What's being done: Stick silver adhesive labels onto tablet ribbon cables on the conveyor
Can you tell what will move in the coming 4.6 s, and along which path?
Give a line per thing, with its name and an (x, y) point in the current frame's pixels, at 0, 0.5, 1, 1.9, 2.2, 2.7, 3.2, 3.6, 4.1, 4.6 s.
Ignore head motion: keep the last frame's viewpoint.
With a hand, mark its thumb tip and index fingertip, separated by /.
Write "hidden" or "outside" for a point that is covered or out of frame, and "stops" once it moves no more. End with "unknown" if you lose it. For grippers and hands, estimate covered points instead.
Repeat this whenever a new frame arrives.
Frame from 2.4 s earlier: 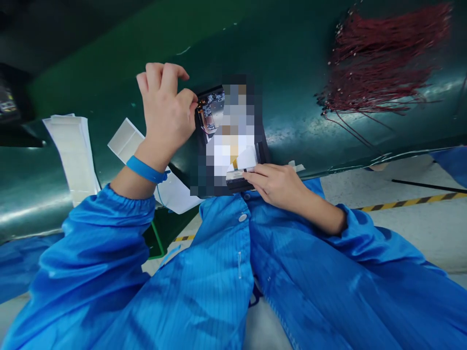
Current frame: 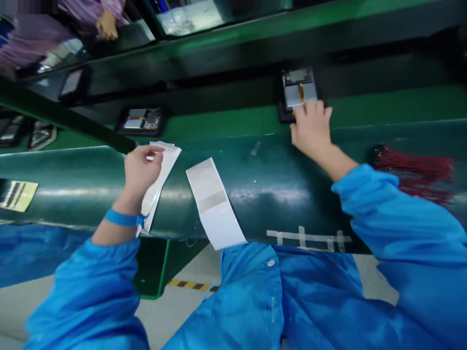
open tablet in black tray: (301, 94) (320, 88) stops
open tablet in black tray: (142, 121) (144, 111) (146, 102) (280, 188) (285, 187) (287, 176) (298, 185) (304, 187) (308, 189) (315, 189)
right hand: (285, 121)/(296, 113) (288, 181)/(283, 183) (293, 190)/(287, 192) (319, 228)/(322, 215) (321, 229)/(326, 215) (354, 181)/(341, 171) (368, 201)/(360, 205) (384, 206)/(381, 204) (351, 212)/(346, 216) (327, 230)/(330, 235)

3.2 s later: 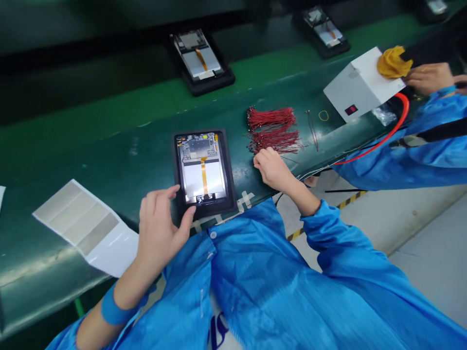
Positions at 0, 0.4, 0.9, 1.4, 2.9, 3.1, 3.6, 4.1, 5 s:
backing sheet of silver labels: (89, 228) (89, 228) (89, 228) (89, 228) (89, 228) (89, 228) (89, 228) (105, 236) (107, 289)
left hand: (194, 207)/(180, 188) (202, 201)/(203, 196) (209, 203)/(212, 200) (211, 209)/(211, 213) (208, 211)/(217, 202) (202, 213)/(212, 202) (203, 220)/(213, 205) (158, 279)/(141, 265) (85, 302)/(65, 290)
right hand: (256, 164)/(254, 169) (265, 162)/(264, 162) (246, 178)/(245, 183) (219, 207)/(223, 210) (223, 203)/(220, 201) (223, 202)/(221, 202) (224, 196)/(225, 196) (163, 258)/(140, 260) (102, 275)/(96, 260)

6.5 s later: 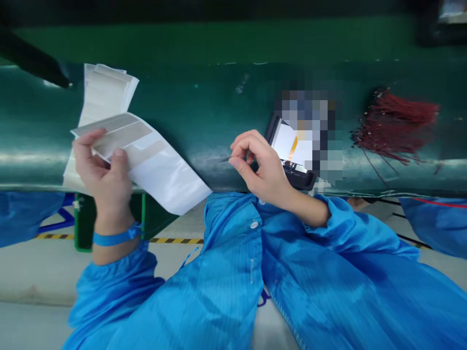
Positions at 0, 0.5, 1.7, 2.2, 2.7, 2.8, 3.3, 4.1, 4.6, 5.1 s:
open tablet in black tray: (298, 138) (298, 138) (298, 138) (298, 138) (298, 138) (298, 138) (299, 133) (301, 128) stops
backing sheet of silver labels: (142, 157) (173, 137) stops
silver adhesive label: (220, 160) (288, 163) (279, 163) (282, 163) (282, 163) (279, 162) stops
right hand: (233, 158)/(236, 163) (299, 162)/(300, 167) (293, 163)/(292, 163) (297, 171)/(288, 169) (289, 178)/(287, 163) (285, 183)/(288, 163) stops

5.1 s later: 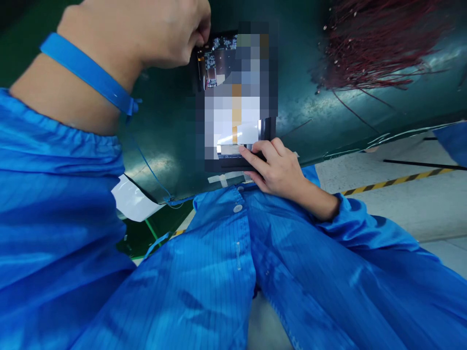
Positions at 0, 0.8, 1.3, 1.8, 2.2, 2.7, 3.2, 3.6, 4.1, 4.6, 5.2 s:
open tablet in black tray: (235, 100) (236, 99) (238, 96) (233, 100) (234, 102) (242, 117) (244, 113) (244, 112) (251, 122) (242, 139) (244, 111)
silver adhesive label: (230, 150) (230, 149) (230, 149) (229, 149) (230, 149) (238, 155) stops
right hand: (245, 172)/(239, 148) (246, 173)/(238, 148) (246, 172)/(238, 148) (247, 173)/(240, 150) (247, 174)/(240, 152) (205, 38)/(202, 52) (191, 54)/(201, 56) (196, 50)/(196, 62) (107, 94)/(107, 97) (120, 100)/(119, 104) (277, 132)/(281, 127)

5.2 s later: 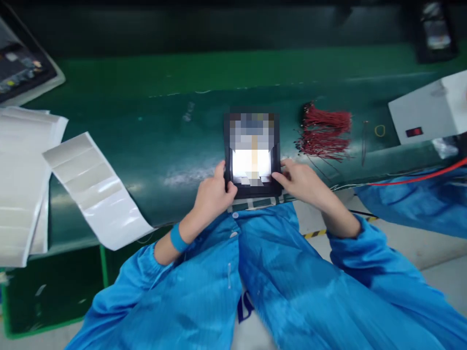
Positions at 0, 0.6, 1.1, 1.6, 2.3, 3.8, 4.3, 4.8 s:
open tablet in black tray: (252, 156) (283, 62) stops
open tablet in black tray: (22, 60) (22, 60) outside hidden hidden (244, 173) (252, 182) (245, 179)
left hand: (227, 184)/(220, 161) (174, 36)/(157, 14) (36, 38)/(5, 23) unknown
right hand: (277, 173)/(278, 170) (271, 120)/(262, 112) (261, 126)/(251, 118) (265, 121)/(254, 121) (304, 154)/(301, 152) (271, 177)/(269, 170) (253, 205)/(247, 205) (262, 193)/(260, 198)

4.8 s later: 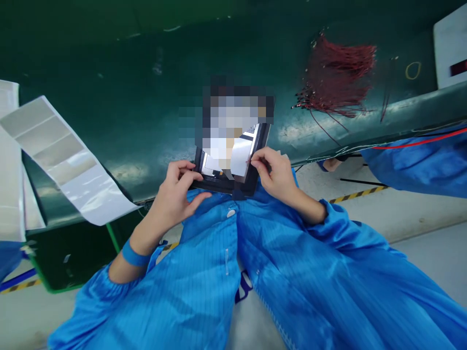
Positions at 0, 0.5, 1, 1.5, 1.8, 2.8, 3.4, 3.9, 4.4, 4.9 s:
open tablet in black tray: (233, 143) (217, 126) (221, 128) (219, 128) (224, 127) (217, 132) stops
backing sheet of silver labels: (66, 162) (66, 162) (66, 162) (66, 162) (66, 162) (110, 191) (115, 210) (128, 212) (99, 187) (65, 158)
silver adhesive label: hidden hidden hidden hidden hidden (96, 187) (83, 209) (92, 206) (200, 154) (226, 169)
left hand: (212, 190)/(202, 178) (223, 185)/(220, 179) (230, 184)/(232, 176) (237, 181)/(240, 172) (246, 185)/(248, 170) (86, 227)/(50, 206) (80, 216)/(68, 210) (73, 210)/(71, 208) unknown
right hand: (254, 159)/(252, 166) (247, 170)/(248, 176) (245, 168)/(247, 174) (247, 169)/(247, 174) (249, 165)/(250, 169) (122, 182)/(110, 167) (70, 200)/(104, 197) (119, 188)/(111, 191) (207, 152)/(214, 156) (232, 164)/(235, 169)

